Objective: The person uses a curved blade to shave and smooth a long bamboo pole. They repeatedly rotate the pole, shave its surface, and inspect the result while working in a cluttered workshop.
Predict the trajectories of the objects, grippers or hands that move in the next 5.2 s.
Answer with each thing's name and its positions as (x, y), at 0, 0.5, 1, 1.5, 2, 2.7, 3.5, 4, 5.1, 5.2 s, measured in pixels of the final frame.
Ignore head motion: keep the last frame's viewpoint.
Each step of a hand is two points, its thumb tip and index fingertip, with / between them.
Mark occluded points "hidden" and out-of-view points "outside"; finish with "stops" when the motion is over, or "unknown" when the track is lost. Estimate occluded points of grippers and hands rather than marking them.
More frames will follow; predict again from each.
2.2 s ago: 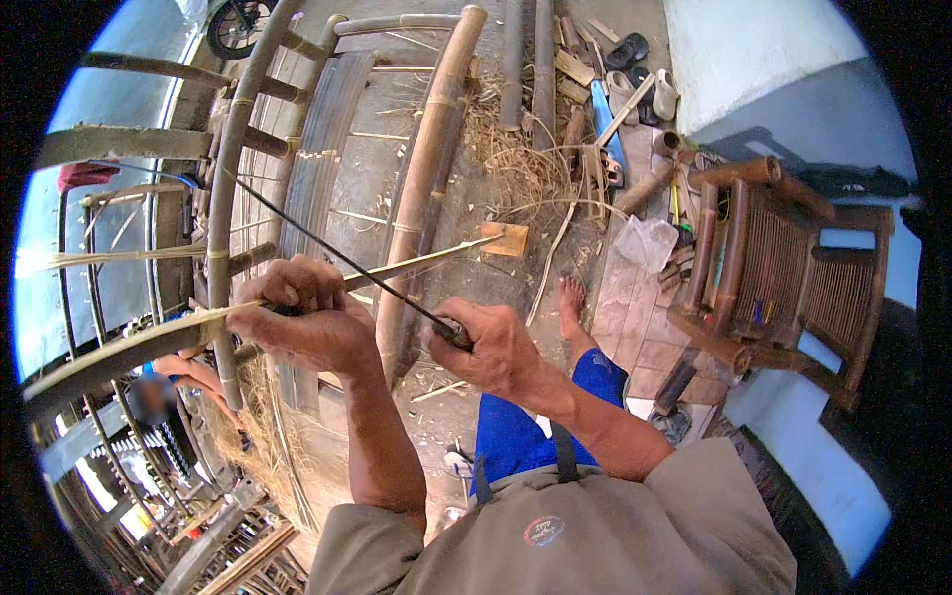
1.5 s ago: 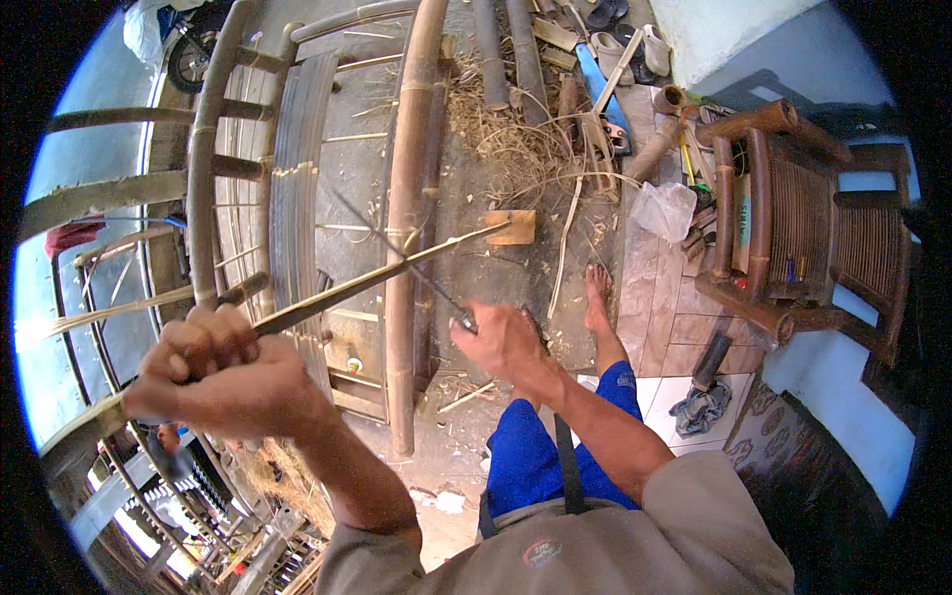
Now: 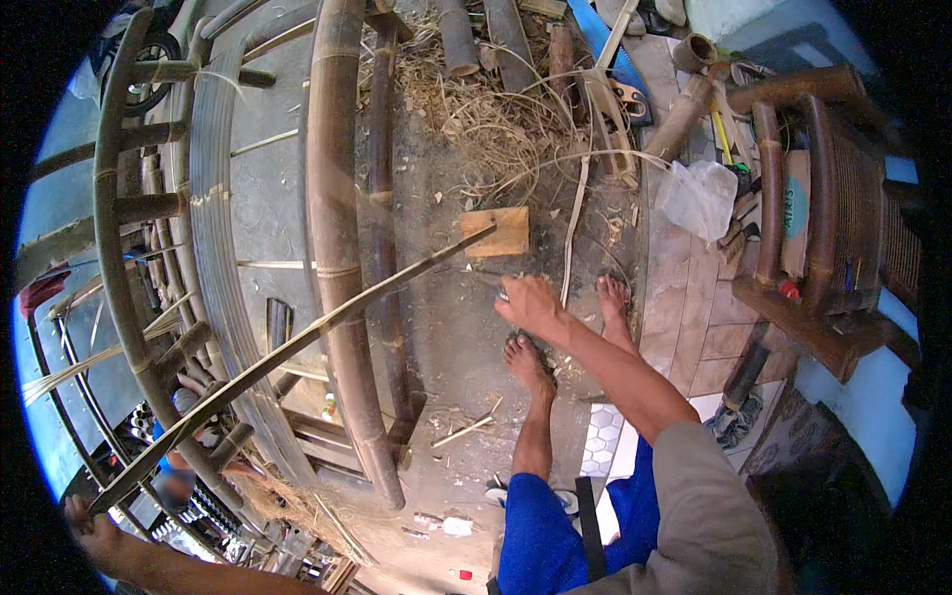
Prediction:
right hand: (507, 298)/(515, 288) (550, 287)/(558, 284) (497, 426)/(516, 407) (339, 568)/(354, 547) (383, 507)/(401, 475) (477, 325)/(492, 314) (550, 274)/(560, 271) (529, 352)/(544, 345) (426, 483)/(453, 453) (365, 558)/(384, 530)

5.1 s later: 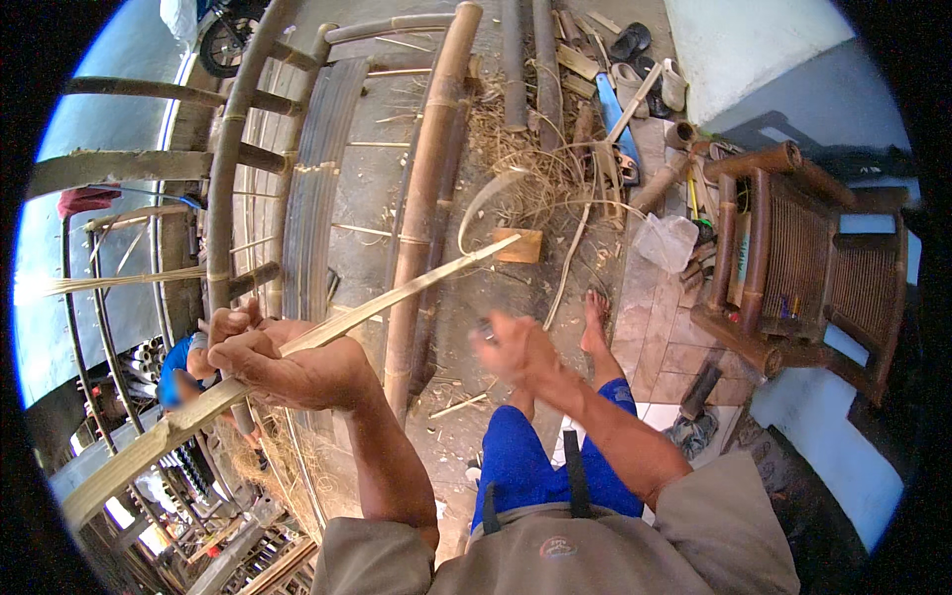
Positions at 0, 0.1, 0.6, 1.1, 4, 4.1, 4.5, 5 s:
left hand: (212, 358)/(259, 346) (212, 347)/(261, 339) (188, 346)/(228, 342) (166, 394)/(171, 355) unknown
right hand: (476, 342)/(491, 333) (440, 368)/(453, 355) (476, 319)/(493, 314) (487, 291)/(496, 292) (536, 291)/(542, 290) (540, 292)/(548, 291) (489, 327)/(496, 313) (473, 317)/(482, 306)

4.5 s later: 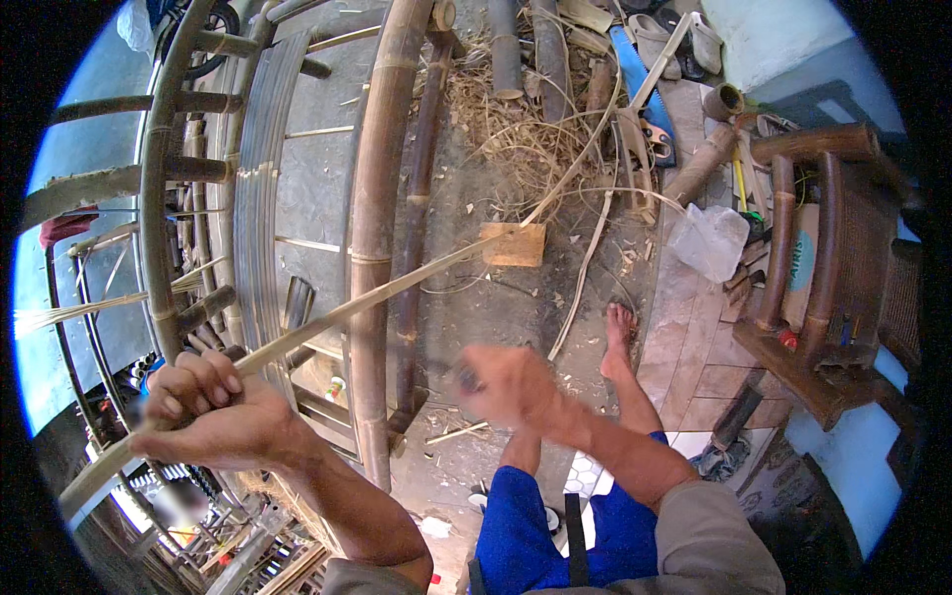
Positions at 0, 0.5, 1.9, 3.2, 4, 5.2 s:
left hand: (125, 454)/(184, 411) (133, 458)/(190, 418) (149, 458)/(187, 430) (152, 452)/(181, 442) (180, 498)/(205, 484) (469, 429)/(466, 434)
right hand: (466, 387)/(477, 365) (439, 379)/(453, 362) (551, 303)/(563, 298) (563, 292)/(572, 290) (566, 302)/(576, 300) (460, 284)/(459, 291)

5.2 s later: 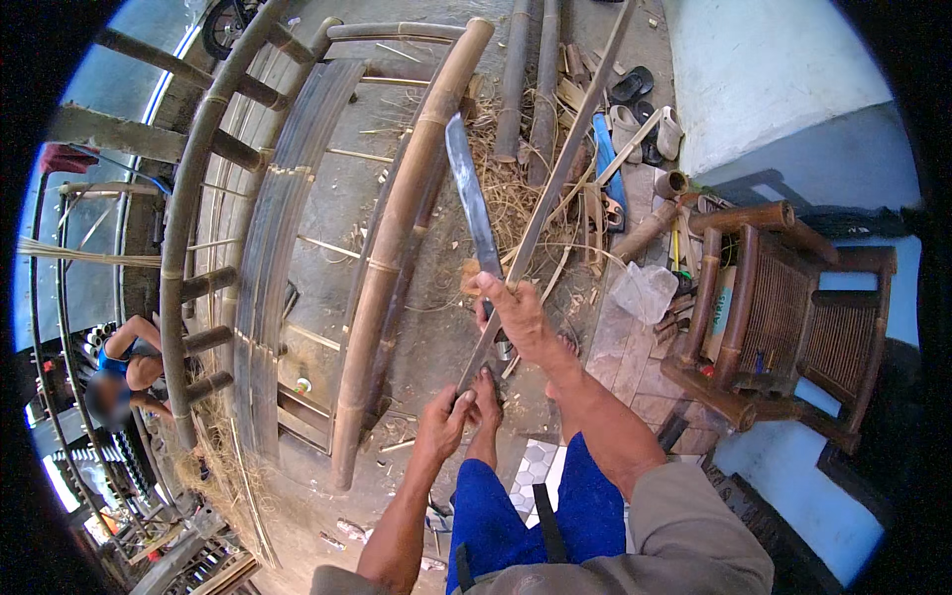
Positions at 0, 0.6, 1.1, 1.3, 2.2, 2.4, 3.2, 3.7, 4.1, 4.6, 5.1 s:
left hand: (465, 395)/(460, 402) (262, 247)/(313, 242) (241, 324)/(310, 314) (234, 319)/(303, 316) (189, 296)/(224, 319) (181, 294)/(207, 323) (178, 335)/(223, 323) (278, 358)/(331, 345) (267, 319)/(287, 285) (220, 316)/(267, 340) (198, 332)/(226, 359)
right hand: (486, 283)/(475, 292) (529, 388)/(539, 381) (432, 350)/(443, 339) (440, 331)/(451, 329) (478, 321)/(486, 319) (491, 321)/(499, 319) (526, 331)/(534, 329) (463, 359)/(474, 351) (450, 350)/(461, 340) (456, 323)/(466, 314) (495, 318)/(503, 315)

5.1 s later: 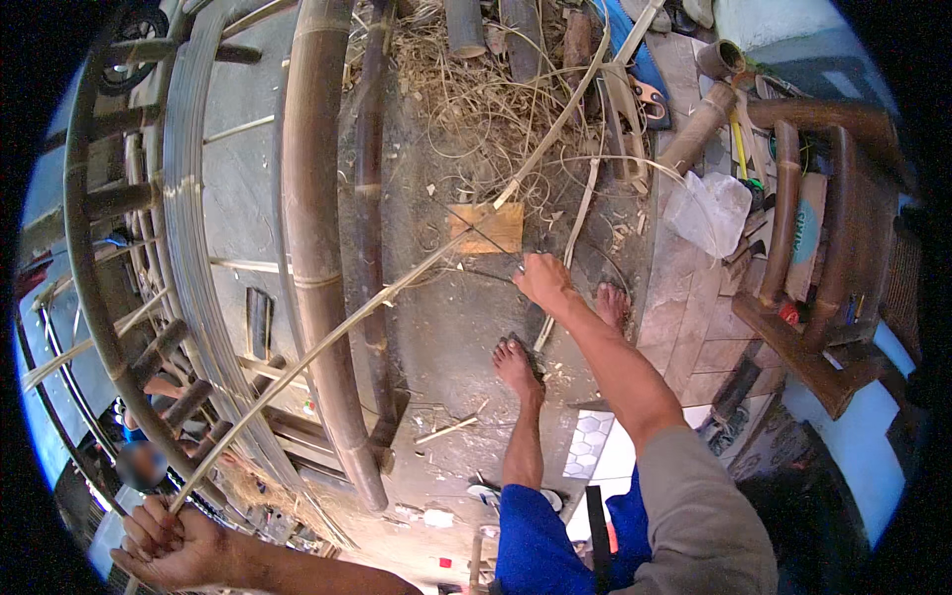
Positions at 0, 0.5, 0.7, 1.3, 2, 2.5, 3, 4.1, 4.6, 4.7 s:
left hand: (112, 540)/(150, 545) (116, 551)/(157, 556) (135, 581)/(165, 567) unknown
right hand: (509, 285)/(520, 278) (559, 280)/(568, 274) (549, 303)/(559, 296) (451, 398)/(476, 384) (464, 324)/(479, 317) (467, 295)/(483, 283) (482, 274)/(491, 264) (523, 286)/(539, 284) (416, 349)/(437, 334) (436, 336)/(453, 321)

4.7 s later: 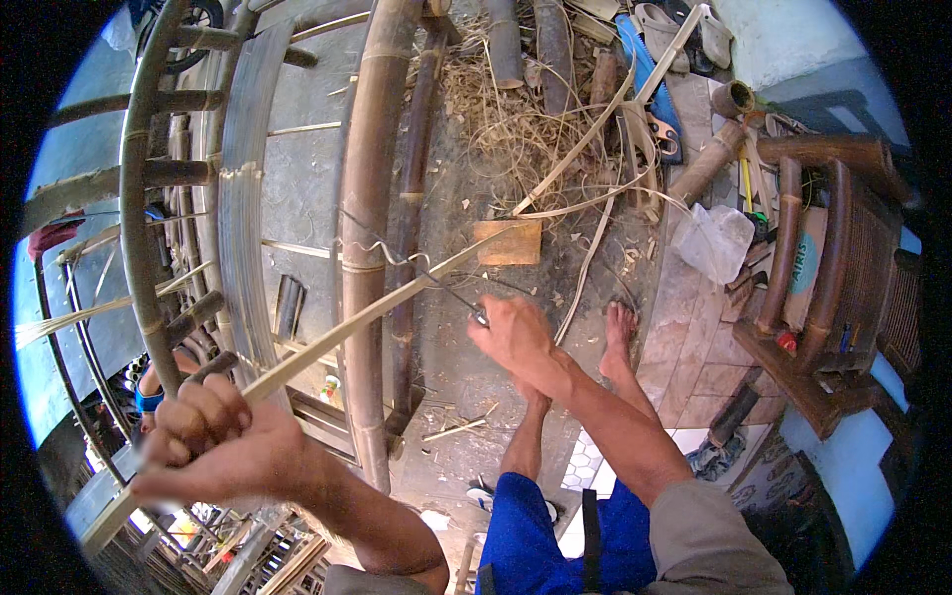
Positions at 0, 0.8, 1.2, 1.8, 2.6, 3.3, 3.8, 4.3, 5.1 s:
left hand: (127, 495)/(189, 455) (141, 464)/(174, 468) (142, 492)/(195, 449) (134, 486)/(192, 444) (133, 477)/(168, 462) (204, 477)/(232, 448) (309, 458)/(332, 443) (271, 491)/(286, 467) (363, 447)/(367, 438)
right hand: (462, 323)/(478, 312) (557, 286)/(565, 284) (519, 336)/(532, 328) (465, 342)/(483, 328) (550, 272)/(559, 265) (587, 290)/(599, 291) (602, 286)/(607, 263) (582, 419)/(612, 396) (569, 193)/(644, 129)

